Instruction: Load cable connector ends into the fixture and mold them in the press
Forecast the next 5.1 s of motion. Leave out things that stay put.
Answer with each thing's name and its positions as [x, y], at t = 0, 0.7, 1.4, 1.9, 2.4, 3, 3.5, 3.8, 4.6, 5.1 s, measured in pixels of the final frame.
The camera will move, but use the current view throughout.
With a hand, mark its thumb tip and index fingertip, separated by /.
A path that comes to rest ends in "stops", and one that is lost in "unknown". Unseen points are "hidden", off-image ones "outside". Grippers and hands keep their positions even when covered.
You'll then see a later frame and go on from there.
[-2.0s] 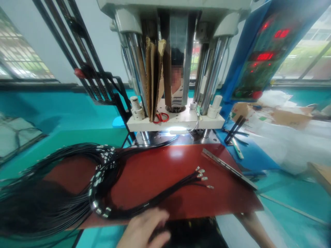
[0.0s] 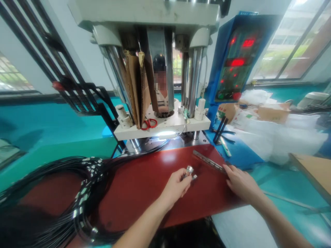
black cable bunch with bare metal connectors: [180, 180] [186, 183] [186, 181] [186, 185] [180, 188] [181, 189] [169, 194] [170, 196] [175, 192] [172, 192]
slotted metal fixture bar: [213, 164] [200, 169] [197, 168] [199, 169] [197, 169] [193, 170] stops
left hand: [192, 177]/[190, 180] [199, 186]/[194, 189] [197, 178]/[195, 182] [198, 183]/[196, 187] [194, 173]/[193, 181] [196, 176]/[192, 184] [184, 168]/[182, 171] [184, 168]/[185, 173] [194, 175]/[188, 176] [181, 162]/[179, 167]
right hand: [227, 174]/[220, 166] [207, 173]/[204, 183] [203, 174]/[197, 177] [204, 175]/[199, 168] [202, 175]/[197, 167] [198, 177]/[193, 169] [199, 177]/[195, 170] stops

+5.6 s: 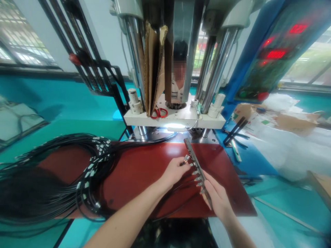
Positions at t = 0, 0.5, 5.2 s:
black cable bunch with bare metal connectors: [173, 186] [173, 187] [168, 174]
black cable bunch with white molded connectors: [151, 142] [151, 142] [170, 141]
left hand: [192, 165]/[187, 169] [192, 164]/[187, 169] [178, 150]/[178, 157]
right hand: [205, 180]/[200, 171] [201, 181]/[196, 170] [189, 117]/[188, 119]

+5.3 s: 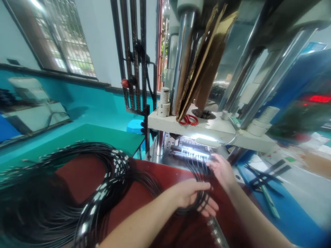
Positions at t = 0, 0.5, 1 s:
black cable bunch with white molded connectors: [199, 186] [216, 231] [222, 241]
slotted metal fixture bar: [192, 156] [234, 180] [253, 225]
left hand: [210, 184]/[212, 196] outside outside
right hand: [214, 153]/[212, 154] [260, 193]/[258, 191] outside

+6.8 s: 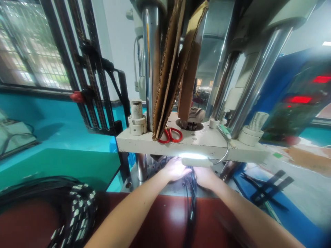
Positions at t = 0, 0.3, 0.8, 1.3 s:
left hand: [192, 171]/[192, 163] [191, 169]/[192, 163] [186, 167]/[188, 164] [187, 164]/[186, 163]

